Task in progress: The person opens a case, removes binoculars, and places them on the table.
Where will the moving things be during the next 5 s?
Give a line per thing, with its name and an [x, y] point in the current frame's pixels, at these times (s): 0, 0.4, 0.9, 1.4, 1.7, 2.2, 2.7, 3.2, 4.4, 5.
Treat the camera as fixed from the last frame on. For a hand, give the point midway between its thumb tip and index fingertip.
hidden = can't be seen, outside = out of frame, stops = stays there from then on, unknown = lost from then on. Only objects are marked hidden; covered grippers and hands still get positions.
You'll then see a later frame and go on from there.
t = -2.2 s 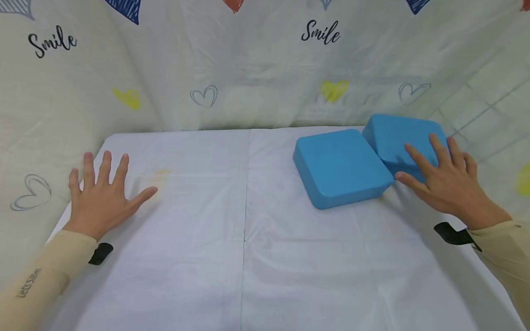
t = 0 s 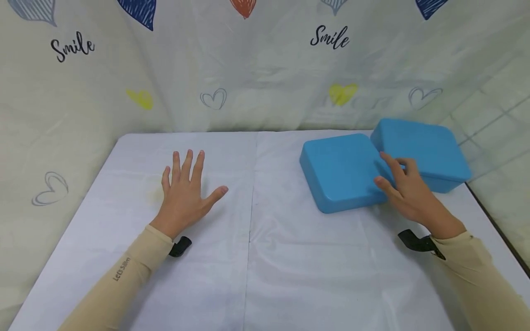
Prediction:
blue square case base: [347, 178] [347, 178] [347, 178] [347, 178] [347, 178] [346, 180] [346, 181] [345, 183] [346, 185] [339, 189]
blue square case lid: [349, 167] [349, 167] [349, 167] [349, 167] [349, 167] [348, 169] [347, 170] [346, 172] [346, 173] [340, 177]
left hand: [220, 170] [240, 179] unknown
right hand: [388, 165] [386, 166] [383, 170] [390, 168] [393, 168] [393, 167] [390, 169] [389, 170] [388, 171] [383, 176]

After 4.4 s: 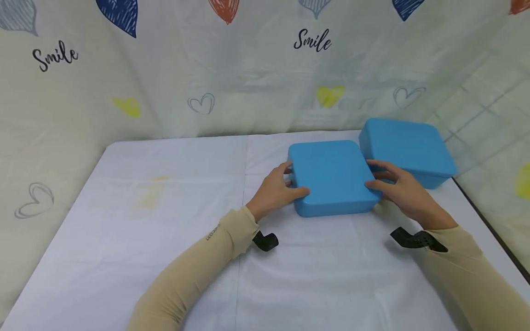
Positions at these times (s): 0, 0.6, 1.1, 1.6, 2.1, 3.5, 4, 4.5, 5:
blue square case base: [334, 185] [328, 189] [319, 193] [307, 197] [298, 199] [269, 201] [259, 202] [246, 204] [233, 207]
blue square case lid: [334, 173] [328, 177] [318, 181] [306, 185] [296, 187] [268, 189] [258, 190] [245, 192] [232, 195]
left hand: [306, 174] [300, 178] [290, 183] [278, 186] [269, 188] [240, 190] [228, 193] [215, 196] [202, 201]
right hand: [374, 170] [369, 174] [359, 178] [348, 181] [339, 183] [310, 187] [299, 188] [286, 191] [274, 194]

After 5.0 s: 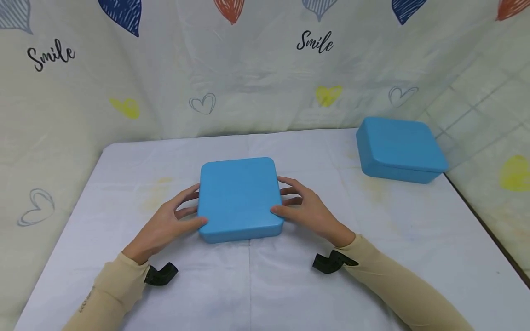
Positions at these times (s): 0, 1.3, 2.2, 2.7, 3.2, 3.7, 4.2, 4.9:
blue square case base: [240, 207] [219, 212] [205, 214] [198, 217] [197, 218] [196, 222] stops
blue square case lid: [239, 195] [219, 202] [204, 203] [197, 206] [196, 208] [195, 212] stops
left hand: [210, 202] [187, 208] [172, 209] [164, 212] [164, 213] [163, 217] [160, 208] [161, 198]
right hand: [281, 193] [260, 199] [246, 202] [240, 206] [240, 209] [239, 213] [243, 214] [245, 209]

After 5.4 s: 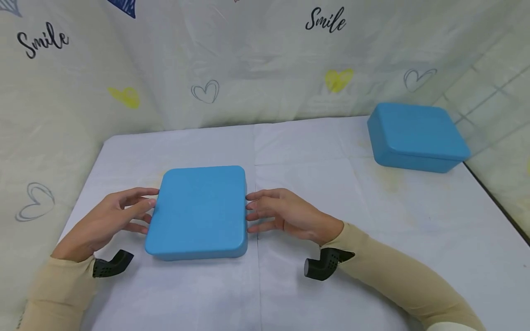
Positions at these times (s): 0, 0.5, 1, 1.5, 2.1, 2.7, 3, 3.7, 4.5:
left hand: [162, 197] [164, 203] [167, 205] stops
right hand: [255, 204] [255, 205] [257, 204] [257, 205] [254, 212] stops

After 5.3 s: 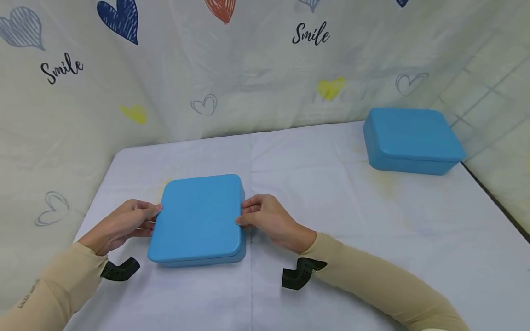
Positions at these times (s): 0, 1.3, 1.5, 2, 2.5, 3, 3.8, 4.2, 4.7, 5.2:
left hand: [170, 213] [169, 212] [167, 213] [169, 213] [170, 212] [169, 213] [165, 218] [166, 220] [161, 223] [158, 218]

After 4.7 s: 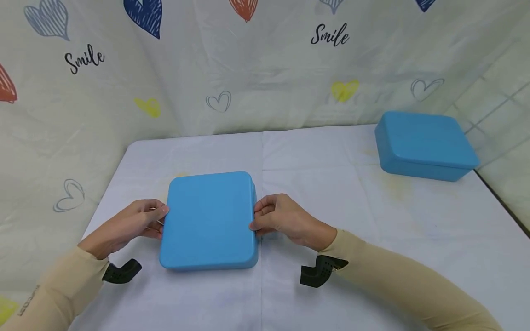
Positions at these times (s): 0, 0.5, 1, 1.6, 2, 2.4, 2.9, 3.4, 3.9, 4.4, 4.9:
blue square case lid: [208, 219] [206, 217] [207, 204] [207, 189] [206, 179] [204, 173] [203, 165] [204, 159] [206, 153] [211, 147] [217, 149]
left hand: [177, 216] [174, 211] [173, 197] [170, 183] [169, 174] [165, 168] [165, 161] [166, 155] [169, 150] [178, 146] [187, 148]
right hand: [259, 223] [260, 220] [259, 205] [260, 189] [258, 179] [257, 171] [255, 162] [255, 156] [254, 150] [257, 144] [260, 147]

